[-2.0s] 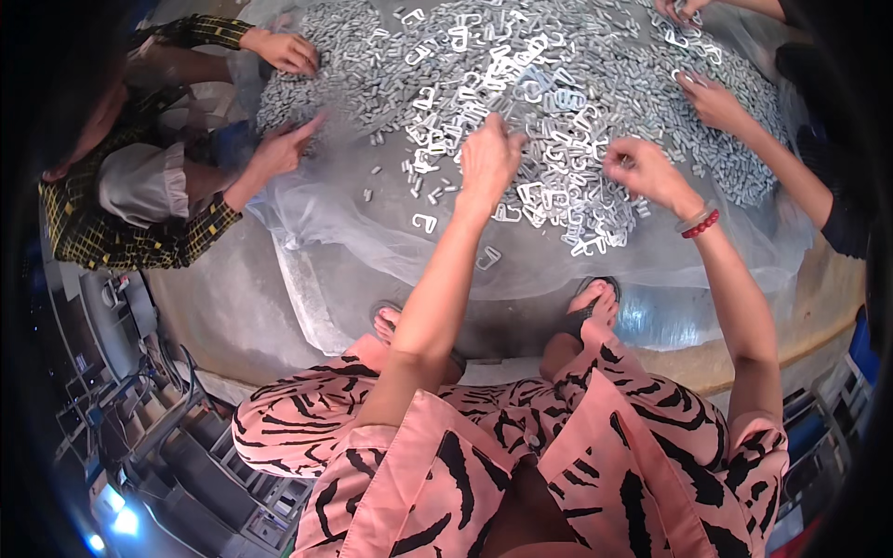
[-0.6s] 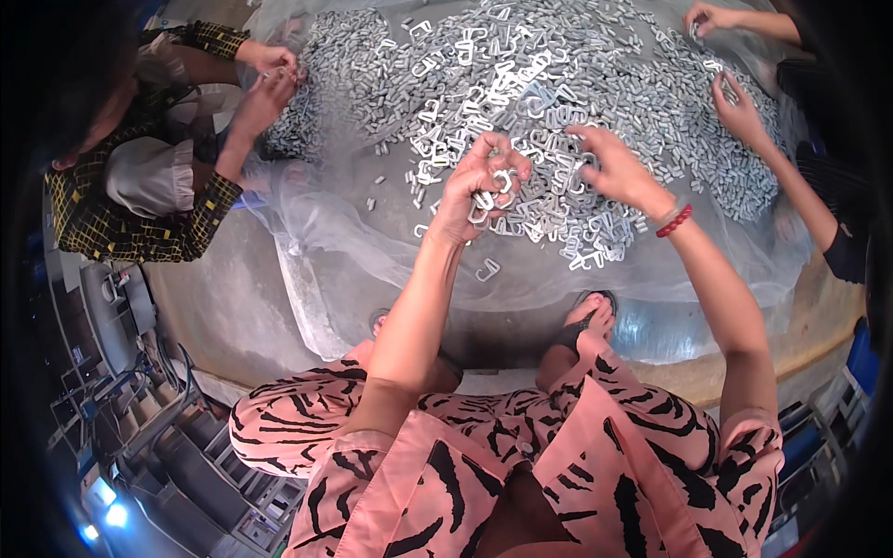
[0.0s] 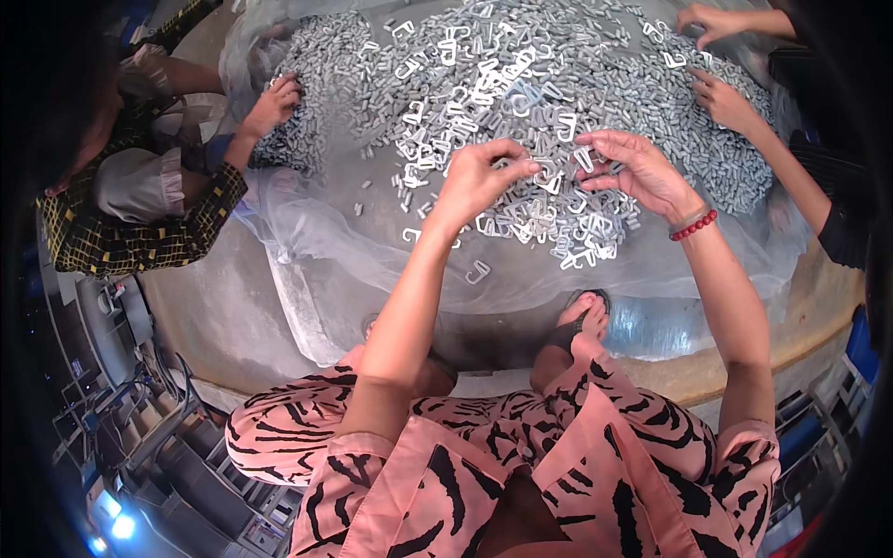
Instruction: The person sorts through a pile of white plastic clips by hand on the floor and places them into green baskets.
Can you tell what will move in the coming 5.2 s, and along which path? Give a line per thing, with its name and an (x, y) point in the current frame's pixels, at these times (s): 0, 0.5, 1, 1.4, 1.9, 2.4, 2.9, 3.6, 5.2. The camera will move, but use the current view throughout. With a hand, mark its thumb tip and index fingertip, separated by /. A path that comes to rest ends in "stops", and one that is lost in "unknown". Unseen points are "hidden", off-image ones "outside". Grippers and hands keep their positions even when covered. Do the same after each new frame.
bunch of white plastic clips: (547, 170) (548, 193) hidden hidden hidden hidden hidden hidden hidden
bunch of white plastic clips: hidden hidden hidden hidden (503, 136) (505, 171) (531, 191) hidden hidden
bunch of white plastic clips: hidden hidden hidden hidden (552, 145) (593, 144) hidden hidden hidden
left hand: (533, 168)/(523, 161) (531, 163)/(552, 151) outside (537, 229)/(554, 211) (484, 128)/(503, 110) (494, 159)/(497, 130) (511, 154)/(550, 150) (475, 197)/(430, 131) (472, 132)/(483, 119)
right hand: (599, 141)/(578, 137) (543, 195)/(525, 153) (599, 149)/(597, 83) (593, 211)/(565, 181) (570, 145)/(550, 128) (592, 129)/(585, 126) (535, 184)/(515, 122) (554, 198)/(520, 151) (591, 120)/(580, 116)

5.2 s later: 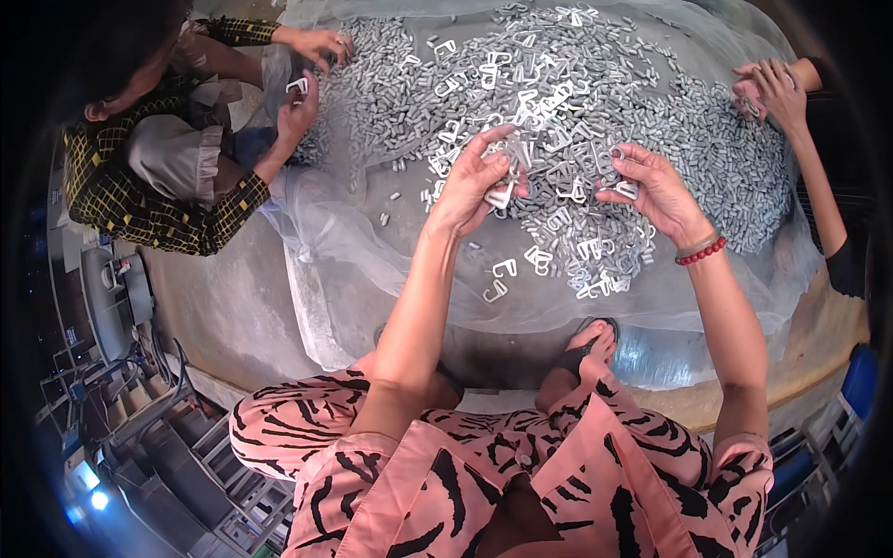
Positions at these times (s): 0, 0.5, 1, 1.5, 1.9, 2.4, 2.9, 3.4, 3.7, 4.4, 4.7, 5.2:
bunch of white plastic clips: (617, 174) (608, 181) (597, 203) (631, 195) (624, 202) (601, 181) (584, 191) (600, 178) (592, 174) (606, 190) (622, 181) (643, 164)
bunch of white plastic clips: (505, 174) (487, 193) (506, 159) (542, 173) (516, 171) (545, 182) (535, 198) (489, 158) hidden hidden hidden hidden
left hand: (508, 157)/(518, 146) (477, 149)/(487, 173) (522, 153)/(518, 152) (556, 182)/(539, 166) (525, 176)/(524, 165) (536, 179)/(535, 185) (547, 181)/(534, 175) (515, 149)/(515, 142) (573, 182)/(566, 145) (573, 184)/(558, 157) (573, 173)/(559, 162) (519, 112)/(512, 108)
right hand: (619, 156)/(609, 151) (600, 176)/(599, 154) (608, 170)/(601, 167) (631, 165)/(617, 165) (606, 175)/(591, 164) (582, 171)/(578, 168) (574, 198)/(571, 187) (585, 189)/(583, 181) (597, 159)/(583, 156) (596, 179)/(595, 176) (621, 149)/(607, 150) (652, 131)/(644, 131)

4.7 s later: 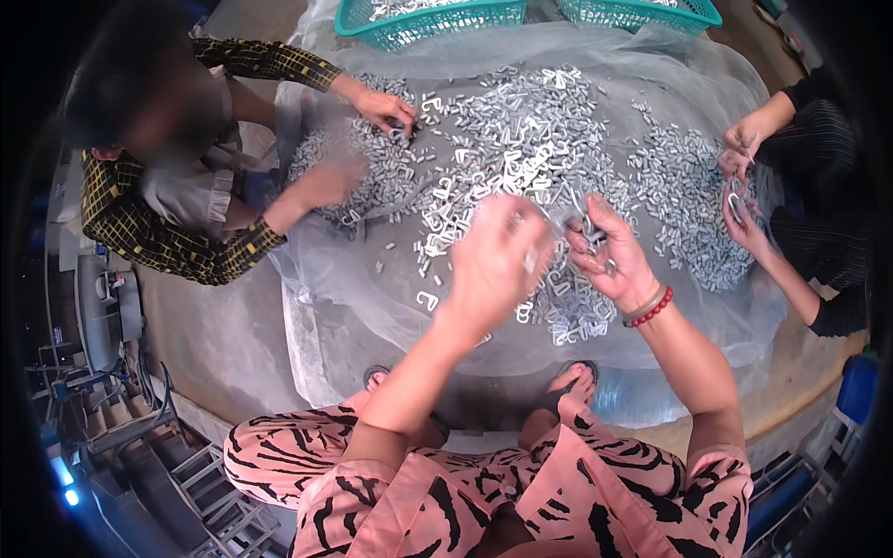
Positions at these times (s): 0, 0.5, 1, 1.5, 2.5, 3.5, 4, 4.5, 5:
bunch of white plastic clips: (589, 234) (610, 217) (584, 240) (588, 243) hidden hidden hidden hidden hidden
bunch of white plastic clips: hidden hidden hidden hidden hidden (563, 243) (574, 243) (540, 263) (542, 258)
left hand: (545, 229)/(532, 221) (499, 178)/(494, 174) (522, 179)/(515, 187) (500, 220)/(508, 211) (451, 31)/(454, 32) (498, 237)/(490, 234) (494, 245)/(494, 229) (496, 235)/(502, 227) (497, 248)/(515, 237)
right hand: (588, 207)/(576, 208) (617, 187)/(610, 188) (586, 203)/(560, 207) (577, 222)/(567, 223) (618, 187)/(620, 151) (564, 249)/(557, 238) (577, 239)/(559, 225) (530, 260)/(517, 250) (539, 239)/(522, 247)

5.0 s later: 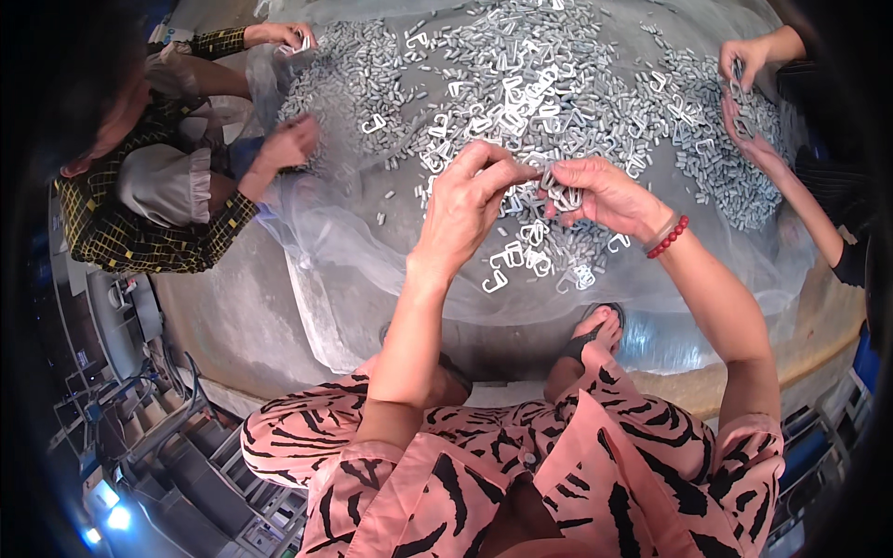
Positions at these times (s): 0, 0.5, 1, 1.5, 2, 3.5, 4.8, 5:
bunch of white plastic clips: (561, 193) (579, 182) (612, 176) (591, 205) (629, 197) hidden hidden hidden
bunch of white plastic clips: hidden hidden hidden hidden hidden hidden (547, 215) (537, 72)
left hand: (508, 183)/(528, 169) (547, 185)/(544, 173) (474, 175)/(478, 160) (519, 196)/(523, 187) (547, 208)/(531, 205) (546, 229)/(533, 219) (511, 173)/(554, 162) (476, 60)/(512, 30)
right hand: (556, 170)/(537, 181) (581, 154)/(559, 147) (597, 157)/(581, 150) (582, 218)/(585, 209) (628, 169)/(623, 181) (580, 220)/(572, 195) (553, 207)/(534, 159) (641, 132)/(619, 85)

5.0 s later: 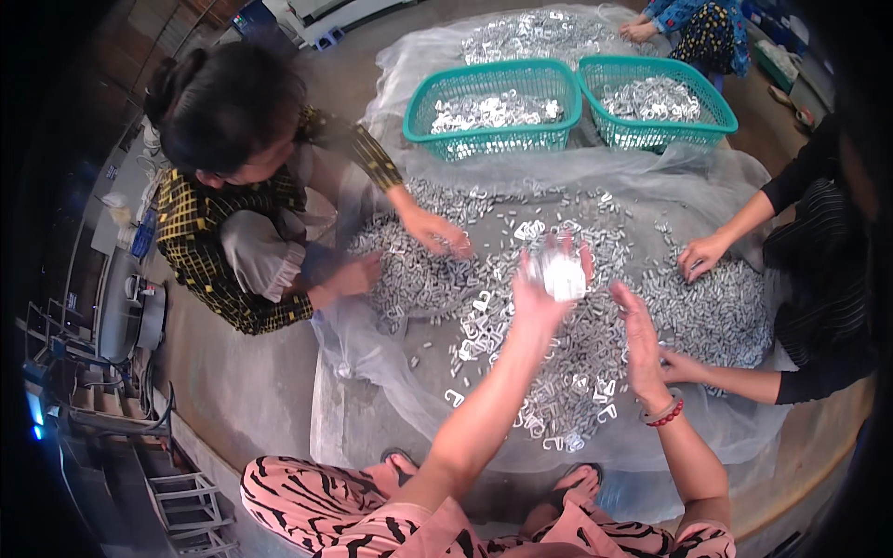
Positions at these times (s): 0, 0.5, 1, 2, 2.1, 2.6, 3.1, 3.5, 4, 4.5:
bunch of white plastic clips: hidden hidden hidden (517, 336) (515, 334) (521, 354) (514, 364) (518, 358) (522, 350) hidden
bunch of white plastic clips: hidden hidden hidden hidden hidden (582, 365) (596, 356) (615, 354) (596, 347) (612, 372)
left hand: (518, 255)/(548, 236) (505, 426)/(519, 367) (549, 399)/(557, 366) (525, 334)/(522, 329) (523, 339)/(521, 332) (527, 346)/(523, 351) (526, 356)/(533, 354) (573, 364)/(568, 343) (526, 354)/(532, 338) (567, 371)/(565, 352)
right hand: (620, 324)/(613, 288) (574, 439)/(551, 392) (576, 399)/(571, 368) (598, 339)/(597, 315) (595, 349)/(596, 302) (582, 365)/(575, 337) (599, 349)/(606, 325) (609, 359)/(609, 336) (584, 380)/(584, 349) (614, 351)/(607, 357)

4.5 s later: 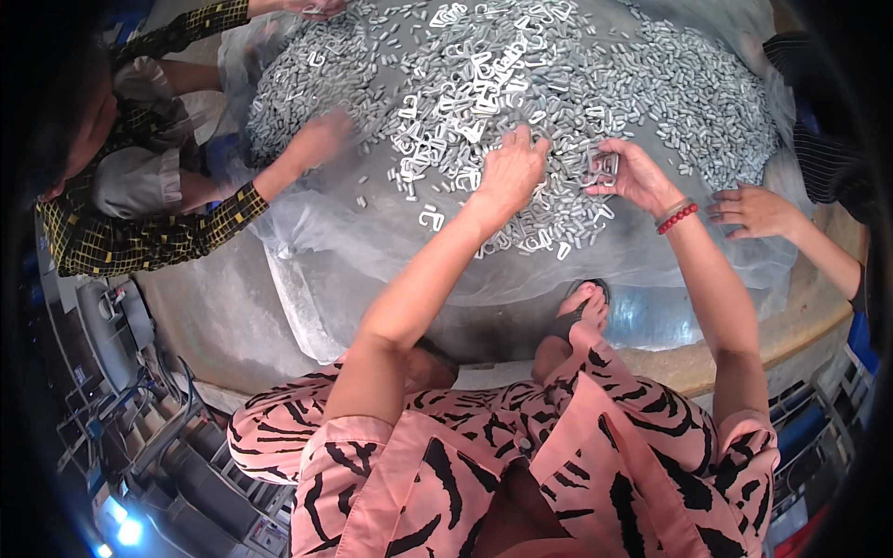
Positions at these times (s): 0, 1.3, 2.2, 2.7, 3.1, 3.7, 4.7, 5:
bunch of white plastic clips: (603, 169) (559, 162) hidden hidden hidden hidden hidden hidden
left hand: (545, 172)/(536, 148) (489, 176)/(495, 165) (547, 187)/(564, 116) (473, 180)/(475, 167) (465, 149)/(472, 130) (417, 115)/(429, 92) (474, 133)/(458, 104) (449, 130)/(445, 115)
right hand: (601, 142)/(593, 150) (576, 143)/(556, 141) (587, 156)/(592, 85) (563, 210)/(541, 170) (530, 148)/(528, 116) (524, 160)/(508, 151) (489, 90)/(478, 95) (532, 128)/(528, 112)

